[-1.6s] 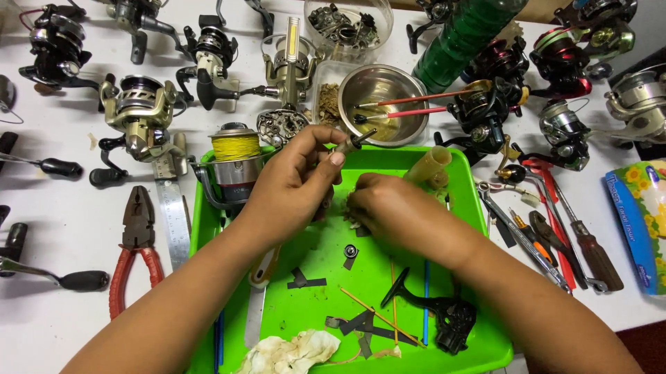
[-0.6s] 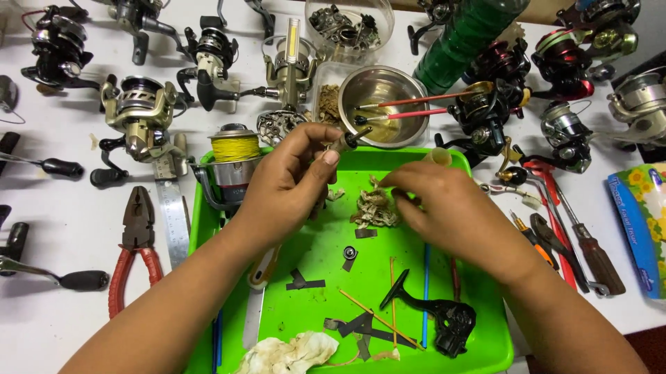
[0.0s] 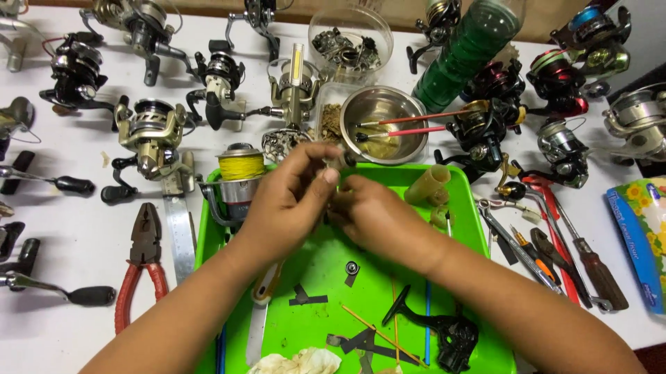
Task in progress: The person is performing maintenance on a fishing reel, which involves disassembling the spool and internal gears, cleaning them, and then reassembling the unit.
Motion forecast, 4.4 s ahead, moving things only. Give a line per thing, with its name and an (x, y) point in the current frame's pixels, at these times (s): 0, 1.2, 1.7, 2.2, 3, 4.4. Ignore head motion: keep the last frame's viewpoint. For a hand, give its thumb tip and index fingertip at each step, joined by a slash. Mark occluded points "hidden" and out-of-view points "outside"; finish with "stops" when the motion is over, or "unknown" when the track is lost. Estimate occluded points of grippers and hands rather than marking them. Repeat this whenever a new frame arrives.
black reel crank handle with silver shaft: (333, 166) (357, 238) (357, 236) (355, 233) (354, 226) (348, 204)
left hand: (334, 173)/(340, 158) (354, 249)/(374, 240) (359, 244)/(372, 234) (358, 241)/(372, 230) (357, 237)/(369, 226) (355, 216)/(356, 201)
right hand: (334, 217)/(332, 213) (337, 119)/(340, 116) (341, 120)/(330, 119) (333, 126)/(320, 79) (339, 107)/(317, 87) (366, 220)/(370, 197)

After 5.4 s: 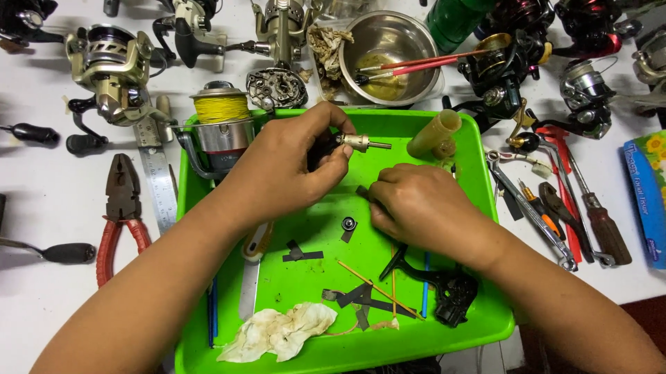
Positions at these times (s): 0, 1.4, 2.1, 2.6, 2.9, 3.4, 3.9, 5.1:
black reel crank handle with silver shaft: (339, 139) (344, 142) (285, 95) (278, 100) (278, 102) (279, 100) (284, 101) (342, 121)
tiny stained tissue scrap: (386, 325) hidden hidden (331, 32) (347, 25) hidden hidden hidden
left hand: (347, 155)/(348, 135) (347, 157)/(349, 141) (289, 107)/(293, 84) (295, 115)/(303, 94) (297, 118)/(305, 96) (299, 117)/(307, 97) (302, 117)/(309, 98) (333, 141)/(336, 115)
right hand: (374, 203)/(388, 202) (387, 319)/(397, 322) (360, 90)/(363, 80) (333, 40)/(335, 30) (360, 35)/(344, 27) (346, 20)/(347, 20) (327, 41)/(316, 43) (378, 135)/(376, 115)

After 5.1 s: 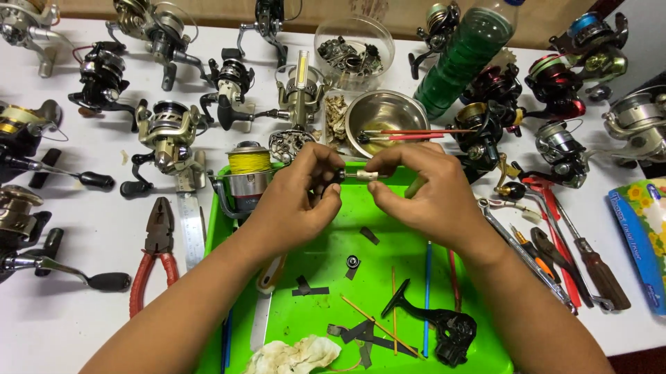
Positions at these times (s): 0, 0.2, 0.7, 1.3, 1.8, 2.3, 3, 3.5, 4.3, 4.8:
black reel crank handle with silver shaft: (343, 175) (344, 176) (347, 178) (349, 207) (346, 211) (343, 228) (351, 224) (351, 224) (382, 218) (267, 239)
small round black cap: (352, 262) (352, 262) (352, 262) (352, 262) (352, 262) (352, 262) (352, 262) (352, 262) (366, 265) hidden
left hand: (337, 190)/(340, 170) (337, 186)/(344, 169) (342, 190)/(348, 170) (347, 221)/(353, 197) (351, 207)/(364, 195) (286, 142)/(314, 116) (214, 246)/(209, 206) (312, 236)/(339, 208) (367, 209)/(373, 212) (266, 248)/(257, 247)
right hand: (374, 185)/(371, 170) (369, 190)/(366, 172) (368, 187)/(364, 172) (365, 208)/(368, 203) (374, 211)/(377, 202) (343, 206)/(371, 216) (362, 192)/(353, 186) (385, 252)/(376, 238) (375, 274)/(369, 264) (302, 329)/(312, 323)

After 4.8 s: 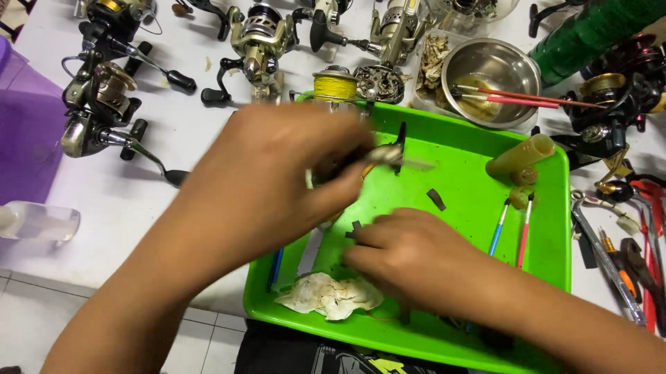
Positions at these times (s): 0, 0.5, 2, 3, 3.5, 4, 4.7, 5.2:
black reel crank handle with silver shaft: (364, 158) (288, 210) (341, 279) (325, 272) stops
spinning reel with yellow line: (334, 102) (334, 102) (334, 102) (335, 126) (340, 133) (440, 79) (448, 116) (450, 117)
large stained white tissue: (329, 295) (303, 296) (433, 155) (435, 242) stops
left hand: (360, 168)/(353, 163) (289, 224)/(290, 209) (322, 282)/(325, 274) (307, 121)/(286, 107) (299, 106)/(295, 99) (461, 135)/(445, 1) (428, 151)/(428, 102) (432, 153)/(442, 112)
right hand: (358, 266)/(369, 263) (321, 310)/(322, 299) (457, 181)/(454, 176) (392, 156)/(402, 115) (405, 174)/(403, 131) (451, 168)/(482, 141) (517, 108)/(506, 94) (527, 113)/(511, 94)

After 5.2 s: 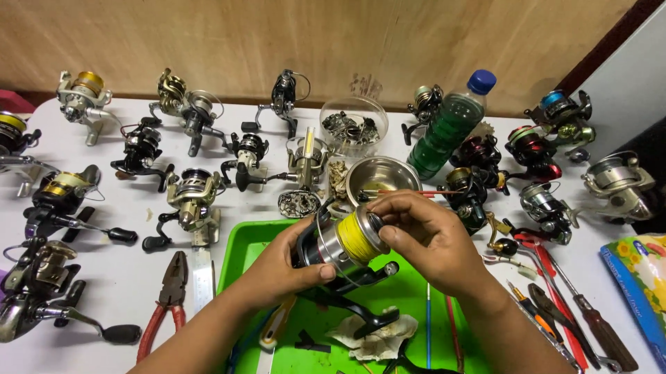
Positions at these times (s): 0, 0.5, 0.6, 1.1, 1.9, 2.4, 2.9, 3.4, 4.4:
left hand: (334, 269)/(342, 228) (336, 282)/(347, 243) (335, 275)/(343, 239) (323, 261)/(322, 223) (335, 262)/(334, 227) (335, 264)/(334, 225) (333, 263)/(330, 224) (339, 269)/(332, 227) (347, 274)/(340, 228)
right hand: (384, 230)/(374, 217) (388, 230)/(375, 229) (389, 225)/(376, 218) (380, 220)/(378, 212) (384, 228)/(379, 214) (383, 223)/(380, 211) (387, 220)/(379, 213) (384, 227)/(376, 210) (393, 216)/(387, 223)

